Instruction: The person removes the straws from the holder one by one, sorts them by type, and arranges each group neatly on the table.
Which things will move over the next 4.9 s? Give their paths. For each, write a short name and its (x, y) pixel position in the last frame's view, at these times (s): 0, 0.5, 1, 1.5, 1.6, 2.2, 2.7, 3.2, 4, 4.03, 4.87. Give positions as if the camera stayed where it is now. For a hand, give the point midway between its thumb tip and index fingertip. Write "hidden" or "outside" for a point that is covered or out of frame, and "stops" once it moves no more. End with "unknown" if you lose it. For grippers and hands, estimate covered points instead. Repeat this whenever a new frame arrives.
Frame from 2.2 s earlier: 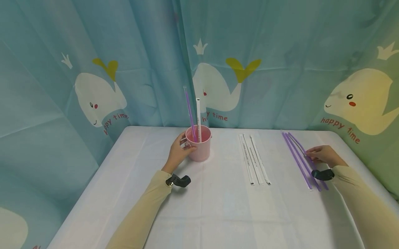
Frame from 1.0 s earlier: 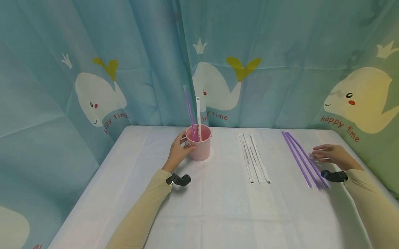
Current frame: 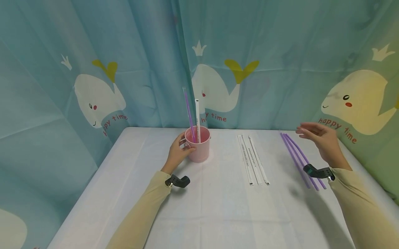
white paper-wrapped straw: (198, 121) (198, 121) (198, 121) (198, 121) (198, 121) (198, 121) (199, 121) (202, 118) (204, 110) (204, 109) (224, 101)
right hand: (301, 129) (264, 117) (227, 115) (206, 119) (204, 119) (198, 123) (197, 126) (200, 121) (201, 108) (201, 107) (220, 100)

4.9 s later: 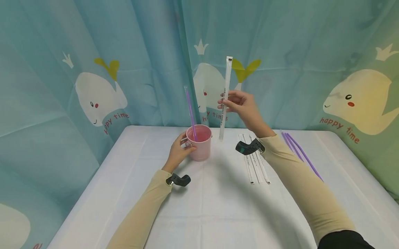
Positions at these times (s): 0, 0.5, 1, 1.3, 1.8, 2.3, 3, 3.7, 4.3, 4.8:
white paper-wrapped straw: (225, 100) (249, 116) (265, 136) (269, 145) (267, 150) (264, 154) (263, 157) (264, 161) stops
right hand: (221, 99) (246, 115) (263, 132) (267, 140) (266, 145) (264, 149) (263, 152) (267, 149) (260, 129) (237, 116)

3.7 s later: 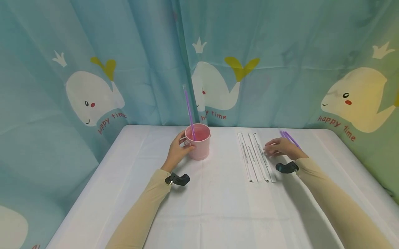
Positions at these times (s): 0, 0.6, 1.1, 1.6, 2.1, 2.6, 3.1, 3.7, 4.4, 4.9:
purple wrapped straw: (190, 113) (190, 113) (190, 113) (190, 113) (190, 113) (190, 113) (188, 115) (191, 112) (202, 102) (210, 92)
right hand: (266, 148) (260, 128) (237, 115) (216, 112) (200, 115) (191, 121) (189, 123) (193, 118) (201, 108) (209, 94)

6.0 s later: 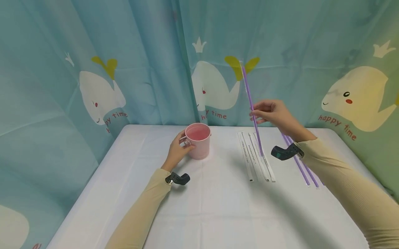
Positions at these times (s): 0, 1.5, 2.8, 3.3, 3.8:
purple wrapped straw: (252, 111) (320, 148) (314, 157) stops
right hand: (251, 112) (319, 145) (312, 156) (315, 153) (331, 143)

